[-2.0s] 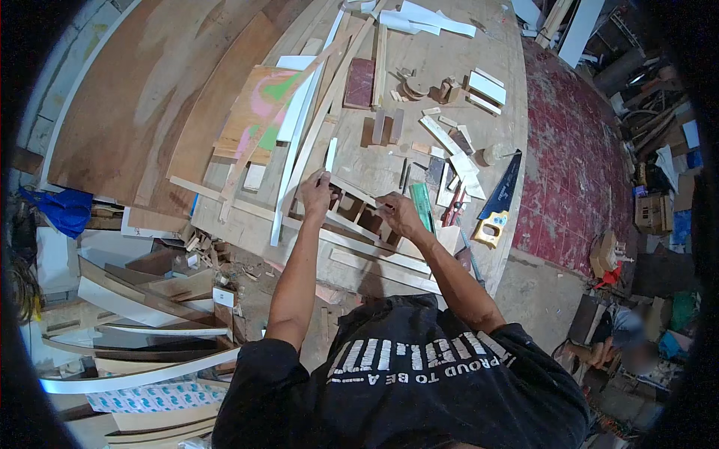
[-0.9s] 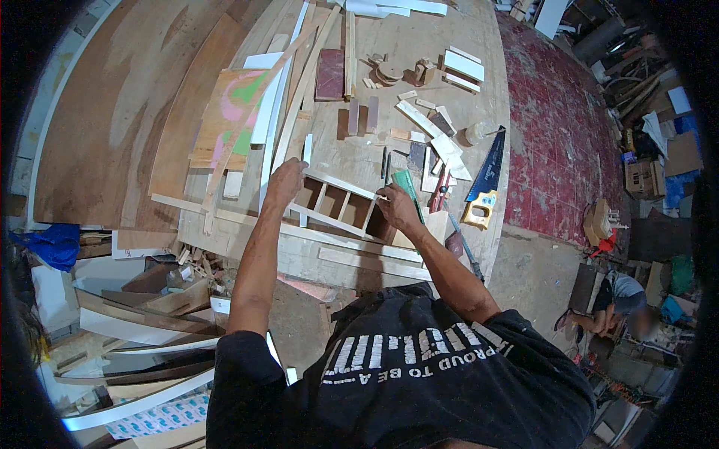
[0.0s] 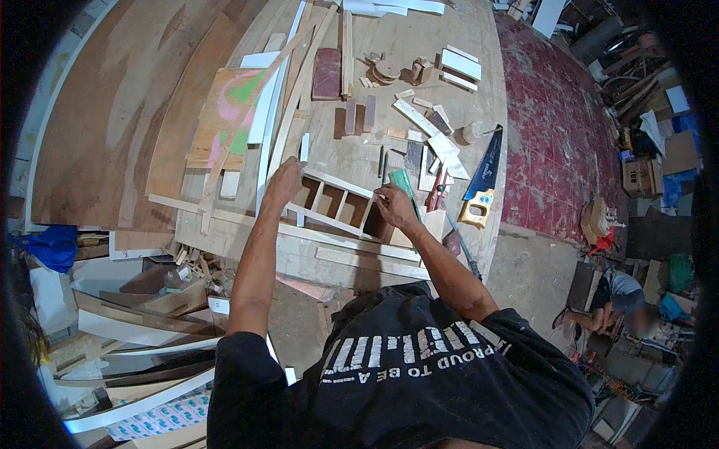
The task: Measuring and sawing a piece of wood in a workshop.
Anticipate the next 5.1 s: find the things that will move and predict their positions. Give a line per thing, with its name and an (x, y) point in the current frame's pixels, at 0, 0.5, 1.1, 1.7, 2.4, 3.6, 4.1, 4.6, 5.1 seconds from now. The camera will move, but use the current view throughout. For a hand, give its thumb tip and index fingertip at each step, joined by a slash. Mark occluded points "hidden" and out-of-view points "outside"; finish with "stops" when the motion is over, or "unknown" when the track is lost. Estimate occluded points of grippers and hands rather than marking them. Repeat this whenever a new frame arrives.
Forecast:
left hand: (299, 171)/(303, 164) (297, 176)/(302, 168) (289, 177)/(290, 164) (305, 172)/(300, 173) (281, 201)/(275, 199) (293, 209)/(287, 202) (300, 215)/(284, 201) (355, 234)/(348, 221) (353, 287)/(350, 289)
right hand: (377, 199)/(376, 192) (375, 204)/(374, 196) (374, 203)/(372, 196) (376, 201)/(374, 194) (372, 231)/(371, 215) (363, 236)/(364, 227) (393, 237)/(393, 221) (428, 256)/(433, 244) (450, 269)/(454, 269)

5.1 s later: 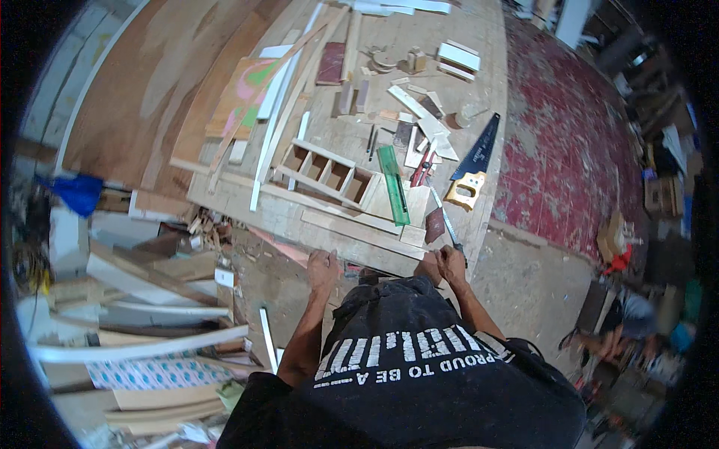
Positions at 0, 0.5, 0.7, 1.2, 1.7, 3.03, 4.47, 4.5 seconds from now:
left hand: (334, 254)/(331, 257) (369, 342)/(364, 348) (360, 331)/(359, 334) (302, 240)/(298, 235) (305, 218)/(300, 209) (297, 227)/(291, 219) (306, 187)/(316, 176) (306, 186)/(316, 176)
right hand: (436, 251)/(442, 253) (444, 260)/(446, 258) (439, 260)/(442, 258) (442, 263)/(446, 262) (428, 258)/(433, 259) (428, 259)/(431, 260) (437, 275)/(442, 271) (437, 274)/(442, 270)

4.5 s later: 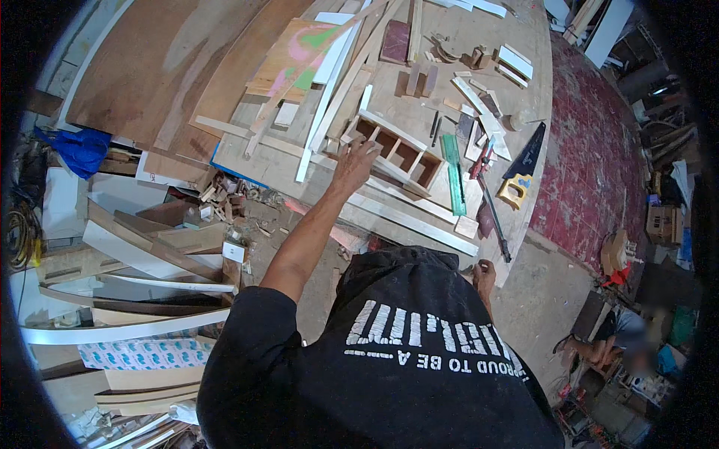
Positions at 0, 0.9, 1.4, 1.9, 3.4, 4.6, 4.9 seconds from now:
medium pale wooden slat: (409, 221) (420, 223) (450, 246) (444, 243) (425, 245) (410, 235) (397, 228)
short pale wooden slat: hidden (380, 205) (411, 226) (405, 208) (418, 222) (405, 213) (428, 203)
left hand: (365, 161)/(376, 152) (366, 210)/(374, 197) (387, 231)/(404, 219) (364, 202)/(345, 177) (391, 206)/(387, 195) (361, 201)/(360, 197) (342, 191)/(335, 182)
right hand: (475, 265)/(478, 262) (473, 261)/(480, 254) (419, 239)/(418, 219) (426, 231)/(424, 222) (438, 246)/(432, 236) (431, 231)/(429, 226) (444, 218)/(444, 210)

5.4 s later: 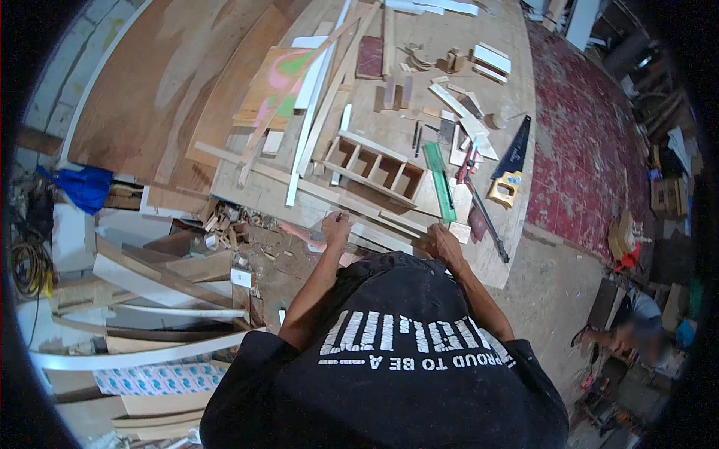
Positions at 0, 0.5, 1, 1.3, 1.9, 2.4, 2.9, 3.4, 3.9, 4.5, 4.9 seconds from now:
short pale wooden slat: (406, 222) (404, 248) (399, 247) (402, 244) (408, 243) (414, 242) stops
long pale wooden slat: (313, 189) (315, 198) (317, 203) (317, 202) (325, 202) stops
left hand: (347, 213)/(341, 213) (336, 205)/(337, 209) (332, 208)/(333, 210) (347, 216)/(345, 213) (381, 227)/(373, 221) (382, 220)/(372, 216) (383, 219)/(373, 216) (383, 218)/(374, 216) (385, 219)/(377, 216) stops
right hand: (430, 241)/(430, 235) (428, 256)/(430, 249) (424, 257)/(422, 249) (426, 256)/(422, 247) (440, 252)/(436, 246) (448, 256)/(445, 244) (450, 253)/(447, 243) (452, 252)/(448, 242) (452, 250)/(448, 243) (451, 252)/(448, 244) (444, 253)/(449, 244)

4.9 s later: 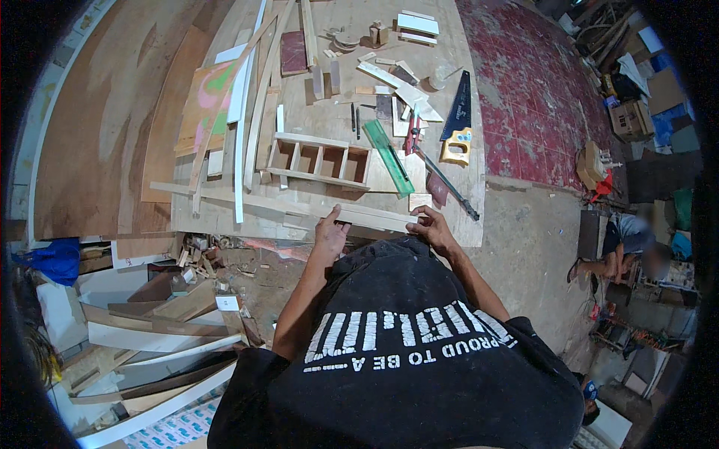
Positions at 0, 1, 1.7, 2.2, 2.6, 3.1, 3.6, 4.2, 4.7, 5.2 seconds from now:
short pale wooden slat: (376, 221) (380, 213) (391, 213) (394, 211) (406, 215) (428, 219) (432, 218) (436, 225) stops
long pale wooden slat: (281, 207) (280, 204) (288, 201) (294, 204) (305, 206) (330, 209) (336, 210) (346, 211) (340, 212) (337, 210)
left hand: (340, 208)/(336, 208) (339, 218)/(333, 221) (353, 223)/(356, 201) (360, 222)/(362, 200) (372, 225)/(375, 205) (394, 228)/(396, 208) (403, 227)/(406, 209) (406, 227)/(407, 218) (404, 226)/(405, 218) (410, 225)/(410, 217)
right hand: (408, 226)/(411, 216) (414, 226)/(414, 216) (422, 224)/(425, 215) (428, 219)/(427, 215) (438, 223)/(438, 217) (455, 230)/(458, 219) (460, 226)/(465, 218) (457, 234)/(462, 227) stops

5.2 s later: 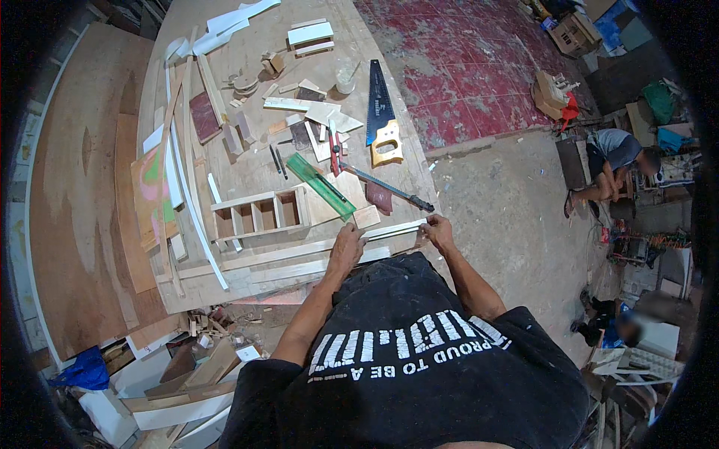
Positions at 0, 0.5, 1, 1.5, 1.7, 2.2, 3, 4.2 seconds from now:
short pale wooden slat: (394, 228) (414, 226) (382, 230) (396, 226) stops
long pale wooden slat: (294, 251) (288, 253) (276, 257) (285, 253) (286, 254) (287, 253) (286, 254) (279, 254)
small square wooden block: (366, 217) (363, 218) (388, 212) (435, 226) (430, 224) stops
left hand: (366, 241)/(364, 233) (364, 237)/(366, 231) (364, 236)/(363, 235) (367, 238)/(364, 233) (367, 239)/(363, 234) (367, 238)/(364, 233) (368, 239)/(363, 233) (354, 244)/(349, 236)
right hand: (422, 225)/(424, 221) (370, 226)/(369, 214) (386, 217)/(385, 212) (435, 221)/(442, 231) (426, 222)/(434, 230) (423, 225)/(431, 227) (421, 227)/(431, 225) (421, 221)/(431, 217)

